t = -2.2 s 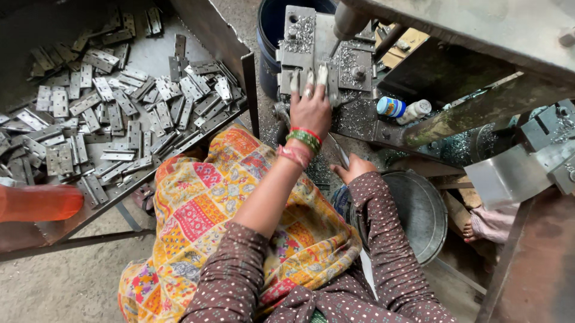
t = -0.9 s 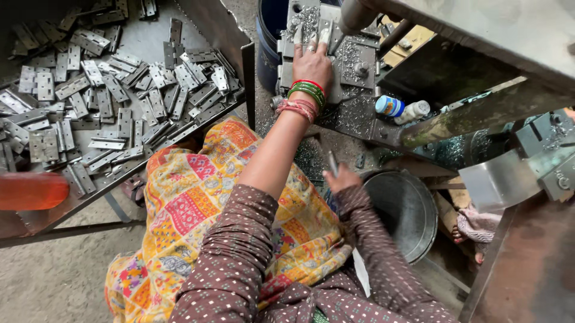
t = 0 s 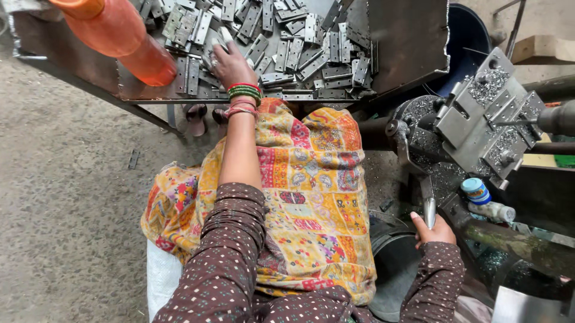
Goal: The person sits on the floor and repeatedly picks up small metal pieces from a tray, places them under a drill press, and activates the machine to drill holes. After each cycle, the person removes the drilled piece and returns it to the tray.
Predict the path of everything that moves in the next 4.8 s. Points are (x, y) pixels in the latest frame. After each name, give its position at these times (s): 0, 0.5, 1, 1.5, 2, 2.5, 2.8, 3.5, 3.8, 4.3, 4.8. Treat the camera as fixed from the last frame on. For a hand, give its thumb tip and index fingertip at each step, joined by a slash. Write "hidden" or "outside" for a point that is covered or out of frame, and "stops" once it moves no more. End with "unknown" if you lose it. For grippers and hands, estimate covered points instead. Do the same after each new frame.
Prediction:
metal drill press lever handle: (429, 209) (432, 215) (429, 217) (427, 216) (425, 215) (422, 211) (421, 210) (393, 198) (387, 193) (412, 192) hidden
small steel hinge: hidden hidden hidden (234, 57) (230, 56) (230, 53) (228, 53) (435, 113) (431, 117) (415, 181) (431, 206)
left hand: (231, 51)/(220, 32) (249, 54)/(237, 34) (258, 58)/(259, 48) (252, 77)/(258, 74) (247, 70)/(251, 60) (249, 71)/(252, 65) (246, 70)/(250, 58) (435, 116)/(446, 114) (416, 125)/(441, 116) (405, 171)/(427, 167) (406, 207)/(419, 188)
right hand: (412, 215)/(419, 223) (415, 219)/(421, 227) (412, 220)/(417, 228) (410, 219)/(417, 228) (408, 217)/(414, 226) (404, 214)/(411, 224) (404, 214)/(411, 224) (379, 201)/(392, 210) (373, 196)/(386, 205) (417, 199)/(424, 189) (436, 212)/(433, 202)

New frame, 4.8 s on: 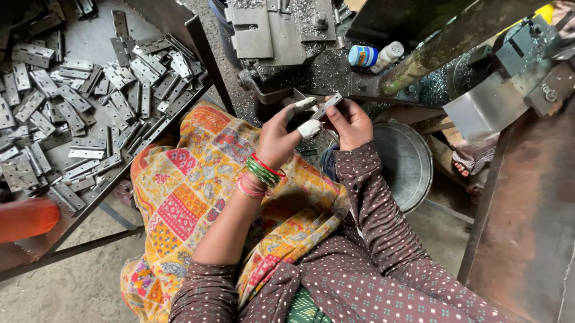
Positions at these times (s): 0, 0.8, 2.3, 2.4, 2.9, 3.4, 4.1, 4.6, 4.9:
metal drill press lever handle: hidden hidden (315, 128) (315, 128) (315, 129) (315, 130) (316, 115) stops
small steel hinge: (326, 107) (313, 106) (281, 18) (281, 16) (280, 4) outside (281, 16) (294, 43) (288, 24)
left hand: (309, 126)/(305, 103) (305, 111)/(309, 99) (286, 41)/(284, 39) (287, 46)/(285, 46) (284, 43)/(283, 46) (284, 26)/(283, 34) (294, 34)/(292, 33) (292, 64)/(284, 53) (286, 46)/(284, 45)
right hand: (332, 108)/(328, 100) (340, 105)/(328, 104) (310, 136)/(322, 131) (310, 138)/(322, 135) (309, 140)/(323, 137) (309, 143)/(323, 141) (310, 128)/(327, 121) (309, 128)/(328, 125) (312, 130)/(328, 128)

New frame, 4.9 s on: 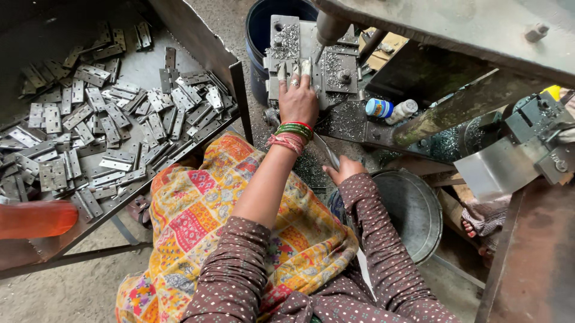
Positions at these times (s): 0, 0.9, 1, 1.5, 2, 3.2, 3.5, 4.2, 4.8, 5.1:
metal drill press lever handle: (332, 158) (332, 162) (336, 157) (344, 156) (358, 158) (335, 157) (332, 154) (328, 167) (329, 168) (335, 155)
small steel hinge: (314, 74) (312, 56) (313, 52) (309, 45) (309, 45) (309, 45) (309, 45) (309, 45) hidden hidden
small steel hinge: hidden hidden hidden hidden (190, 89) (315, 90) (312, 73) (311, 67) (310, 47) (310, 39)
left hand: (310, 92)/(308, 91) (312, 86)/(310, 86) (312, 80)/(311, 81) (290, 101)/(289, 89) (219, 107)/(203, 94) (317, 115)/(312, 99) (310, 90)/(307, 88) (309, 91)/(307, 87) (311, 78)/(309, 78) (308, 80)/(307, 81)
right hand: (324, 169)/(340, 169) (324, 174)/(341, 173) (328, 171)/(346, 171) (335, 173)/(349, 172) (350, 171)/(366, 173) (326, 171)/(346, 166) (325, 168)/(344, 165) (322, 176)/(336, 172) (322, 176)/(336, 173) (326, 170)/(345, 168)

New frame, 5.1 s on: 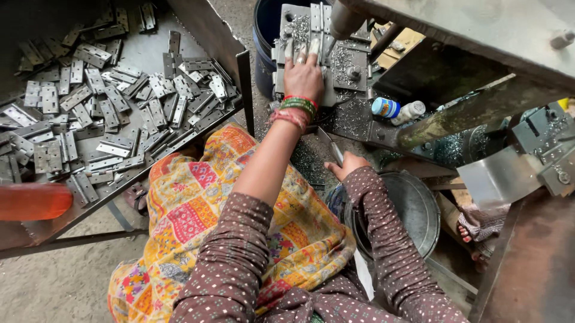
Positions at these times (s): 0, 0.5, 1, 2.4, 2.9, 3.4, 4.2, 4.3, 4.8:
metal drill press lever handle: (337, 153) (336, 155) (332, 153) (331, 163) (332, 162) (343, 159) (374, 157) (373, 157) (349, 159)
small steel hinge: (320, 31) (319, 52) (319, 67) (322, 47) (322, 40) stops
small steel hinge: hidden hidden hidden hidden hidden hidden (181, 99) (185, 99) (279, 56)
left hand: (315, 74)/(314, 76) (318, 81)/(314, 89) (325, 84)/(323, 79) (320, 71)/(317, 71) (321, 69)/(318, 70) (303, 86)/(304, 75) (197, 114)/(185, 93) (198, 113)/(193, 95) (289, 71)/(285, 55)
right hand: (327, 167)/(346, 166) (326, 165)/(343, 165) (323, 165)/(341, 164) (325, 172)/(339, 172) (325, 171)/(341, 169) (334, 170)/(345, 165) (363, 169)/(376, 174) (362, 169)/(375, 174) (340, 169)/(356, 169)

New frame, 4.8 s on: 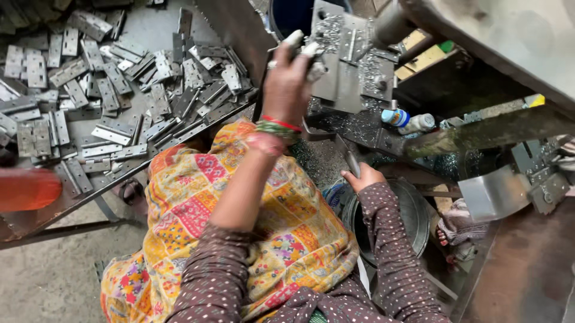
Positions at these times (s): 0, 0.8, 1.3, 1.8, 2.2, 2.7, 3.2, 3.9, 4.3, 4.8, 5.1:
metal drill press lever handle: (351, 162) (326, 168) (328, 169) (327, 169) (335, 157) (335, 156) (335, 156) (331, 165) (338, 158) (338, 166) (364, 152)
small steel hinge: (304, 54) (341, 66) (341, 49) (345, 40) (345, 84) (348, 74) (343, 77) (344, 49) (344, 45) (352, 39) (352, 39)
left hand: (312, 71)/(310, 54) (333, 86)/(330, 81) (332, 75)/(328, 78) (332, 69)/(330, 68) (331, 115)/(330, 106) (341, 87)/(342, 71) (330, 97)/(326, 96) (334, 73)/(330, 73) (335, 72)/(330, 75) (327, 88)/(330, 76) (190, 95)/(180, 86)
right hand: (343, 172)/(356, 173) (321, 175)/(333, 175) (322, 176)/(334, 175) (322, 176)/(335, 172) (326, 168)/(343, 168) (326, 167)/(342, 169) (328, 166)/(344, 169) (326, 172)/(339, 174) (329, 170)/(345, 171) (327, 173)/(339, 168) (355, 164)/(367, 172)

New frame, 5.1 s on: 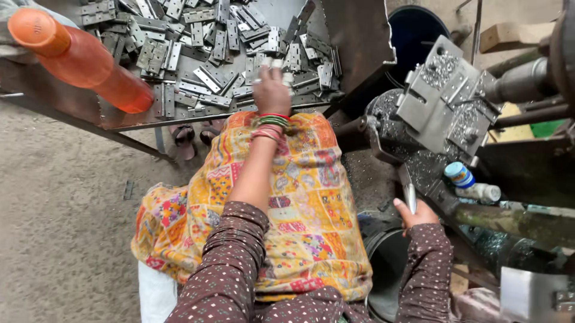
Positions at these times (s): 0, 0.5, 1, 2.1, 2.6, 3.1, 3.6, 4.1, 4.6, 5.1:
metal drill press lever handle: (410, 196) (423, 208) (410, 201) (383, 189) (379, 189) (377, 189) (380, 191) stops
small steel hinge: hidden (259, 67) (260, 72) (425, 110) (429, 99) (434, 92) (438, 86) (433, 96) (435, 112) (420, 127)
left hand: (280, 75)/(275, 64) (265, 76)/(258, 60) (263, 81)/(265, 76) (412, 122)/(414, 112) (415, 116)/(416, 107) (414, 121)/(410, 116) (415, 115)/(411, 114) (413, 120)/(408, 121) (433, 134)/(437, 127) (406, 141)/(411, 127)
right hand: (396, 203)/(404, 215) (406, 213)/(416, 224) (395, 207)/(405, 216) (369, 194)/(384, 201) (368, 197)/(381, 205) (364, 198)/(377, 204) (367, 199)/(381, 206) (370, 196)/(381, 203) stops

